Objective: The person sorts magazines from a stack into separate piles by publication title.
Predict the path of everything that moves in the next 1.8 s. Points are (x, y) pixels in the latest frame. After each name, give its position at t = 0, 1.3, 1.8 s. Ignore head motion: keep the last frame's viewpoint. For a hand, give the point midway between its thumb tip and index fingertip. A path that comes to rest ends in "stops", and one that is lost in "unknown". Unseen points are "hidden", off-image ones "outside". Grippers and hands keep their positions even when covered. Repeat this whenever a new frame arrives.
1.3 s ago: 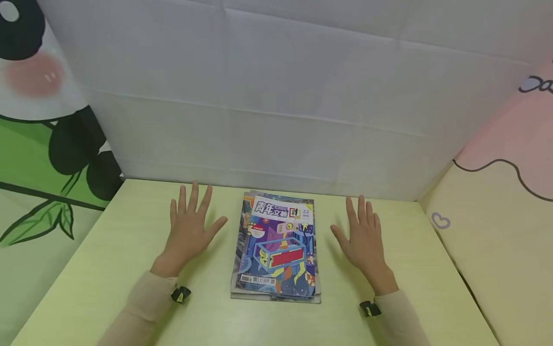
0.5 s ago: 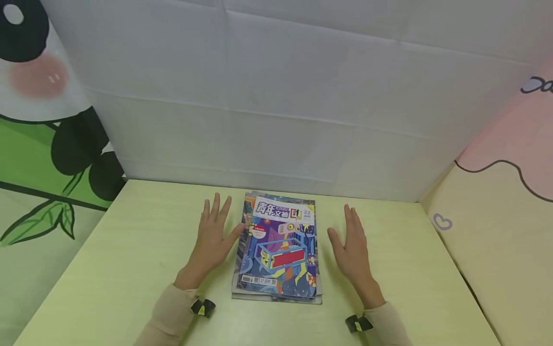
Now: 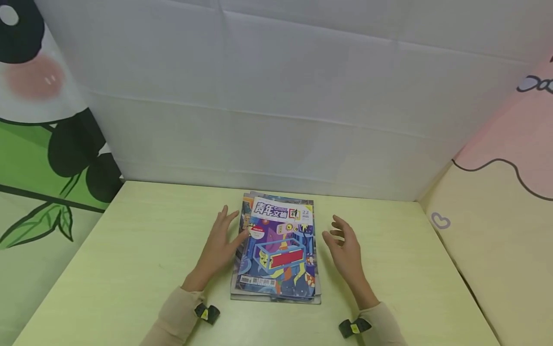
left hand: (236, 221) (242, 236) (241, 237)
right hand: (321, 224) (306, 243) (305, 244)

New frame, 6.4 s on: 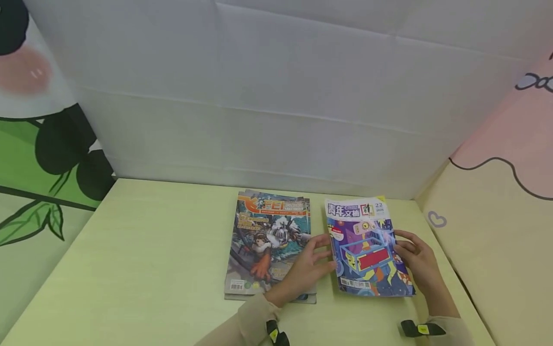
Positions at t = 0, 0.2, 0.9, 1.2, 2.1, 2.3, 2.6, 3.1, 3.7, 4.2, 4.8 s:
left hand: (326, 248) (328, 248) (329, 249) (329, 247) (328, 246) (327, 243) (311, 237) (257, 226) (226, 221) (222, 220) (220, 221)
right hand: (384, 237) (387, 238) (385, 241) (385, 243) (384, 247) (383, 246) (378, 240) (354, 237) (326, 234) (310, 231) (308, 233)

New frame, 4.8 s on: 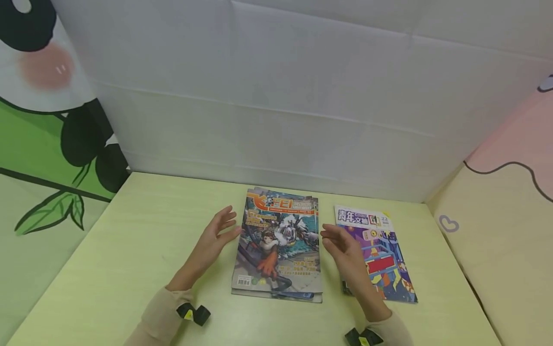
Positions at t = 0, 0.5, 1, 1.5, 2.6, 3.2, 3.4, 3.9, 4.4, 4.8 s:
comic magazine with orange title: (279, 239) (280, 239) (280, 239) (284, 238) (288, 241) (287, 241) (287, 241) (283, 240) (271, 237) (259, 234)
left hand: (229, 217) (231, 228) (235, 237) (240, 237) (243, 241) (243, 240) (243, 240) (238, 237) (226, 231) (214, 228)
right hand: (315, 232) (311, 238) (309, 242) (311, 242) (317, 242) (317, 240) (317, 240) (313, 240) (302, 236) (291, 234)

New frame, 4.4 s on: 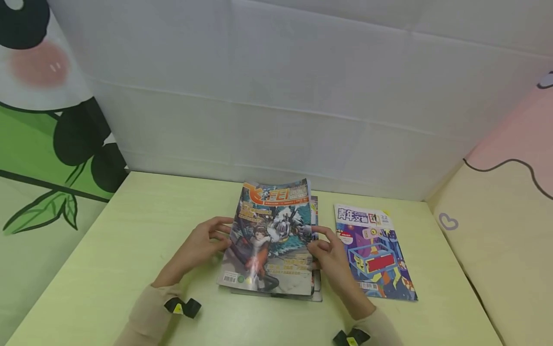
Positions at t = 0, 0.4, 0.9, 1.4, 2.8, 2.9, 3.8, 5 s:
comic magazine with orange title: (270, 236) (258, 233) (240, 231) (222, 228) (183, 234) stops
left hand: (225, 231) (213, 228) (194, 224) (177, 221) (137, 227) stops
right hand: (301, 235) (290, 233) (271, 229) (254, 226) (214, 231) (214, 232) stops

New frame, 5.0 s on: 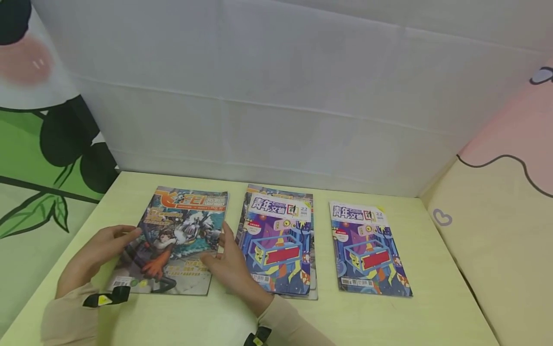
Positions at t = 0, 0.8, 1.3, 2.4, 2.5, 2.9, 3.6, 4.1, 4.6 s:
left hand: (129, 228) (130, 220) (158, 212) (208, 214) (211, 215) (222, 221) (233, 234) stops
right hand: (206, 235) (207, 232) (218, 224) (272, 237) (275, 238) (289, 237) (302, 234) (306, 235) (307, 236)

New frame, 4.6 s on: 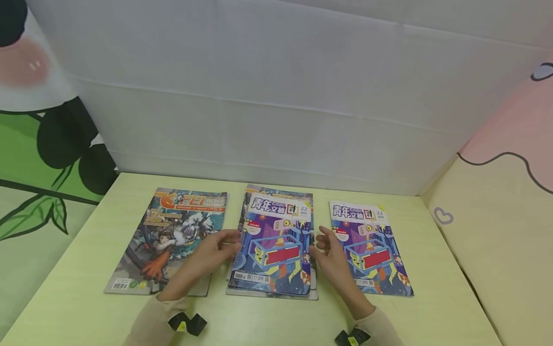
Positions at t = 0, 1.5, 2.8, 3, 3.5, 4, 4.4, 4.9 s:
purple illustrated magazine with white title band: (276, 242) (286, 246) (286, 245) (286, 244) (293, 238) (312, 238) (330, 238) (354, 241)
left hand: (234, 238) (245, 244) (245, 249) (245, 249) (251, 243) (270, 242) (287, 245) (311, 248)
right hand: (307, 236) (308, 238) (308, 236) (310, 235) (317, 230) (337, 232) (354, 231) (373, 234)

